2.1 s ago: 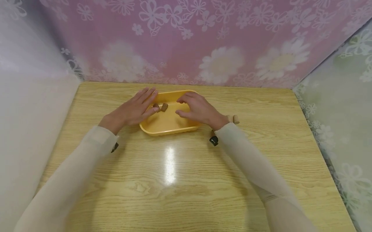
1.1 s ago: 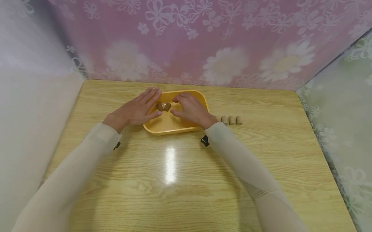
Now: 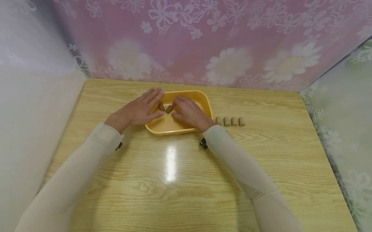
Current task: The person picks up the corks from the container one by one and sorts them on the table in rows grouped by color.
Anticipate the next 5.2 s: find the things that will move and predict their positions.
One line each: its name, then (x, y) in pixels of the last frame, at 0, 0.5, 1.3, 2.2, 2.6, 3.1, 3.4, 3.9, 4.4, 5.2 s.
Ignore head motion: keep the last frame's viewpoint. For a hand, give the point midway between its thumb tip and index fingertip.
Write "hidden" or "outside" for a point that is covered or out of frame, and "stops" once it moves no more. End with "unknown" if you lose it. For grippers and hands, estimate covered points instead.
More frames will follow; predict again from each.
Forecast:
dark brown cork: (169, 109) (169, 111) (172, 110) (179, 111) (185, 111) (188, 111) (192, 110) (199, 111) (212, 111) (225, 119)
right hand: (175, 112) (176, 112) (175, 112) (183, 111) (188, 112) (192, 112) (194, 112) (202, 112) (214, 112) (228, 120)

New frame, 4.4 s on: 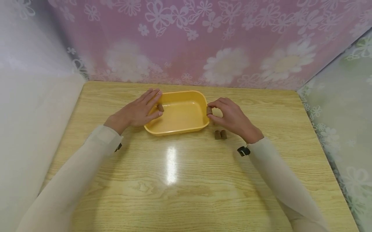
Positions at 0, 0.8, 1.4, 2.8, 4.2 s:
dark brown cork: (209, 111) (223, 118) (228, 126) (235, 134) (236, 134)
right hand: (212, 112) (226, 119) (231, 126) (237, 135) (238, 135)

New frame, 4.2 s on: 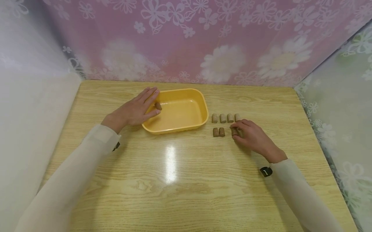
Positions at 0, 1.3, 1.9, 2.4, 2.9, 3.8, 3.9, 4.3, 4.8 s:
right hand: (235, 132) (226, 133) (228, 131) (227, 132) (227, 132) (219, 115) (216, 113) (202, 109) (187, 105)

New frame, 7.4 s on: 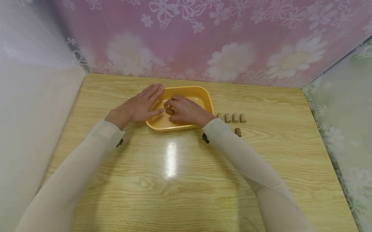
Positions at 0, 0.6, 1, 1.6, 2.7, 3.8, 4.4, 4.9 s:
dark brown cork: (170, 111) (172, 113) (179, 112) (190, 111) (221, 114) (244, 123) (246, 131) (246, 132)
right hand: (172, 113) (176, 115) (182, 113) (194, 112) (224, 116) (247, 125) (249, 131) (249, 133)

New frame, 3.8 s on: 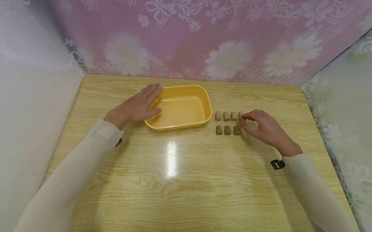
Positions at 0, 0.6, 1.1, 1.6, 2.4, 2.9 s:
dark brown cork: (242, 121) (244, 129) stops
right hand: (246, 123) (247, 129) stops

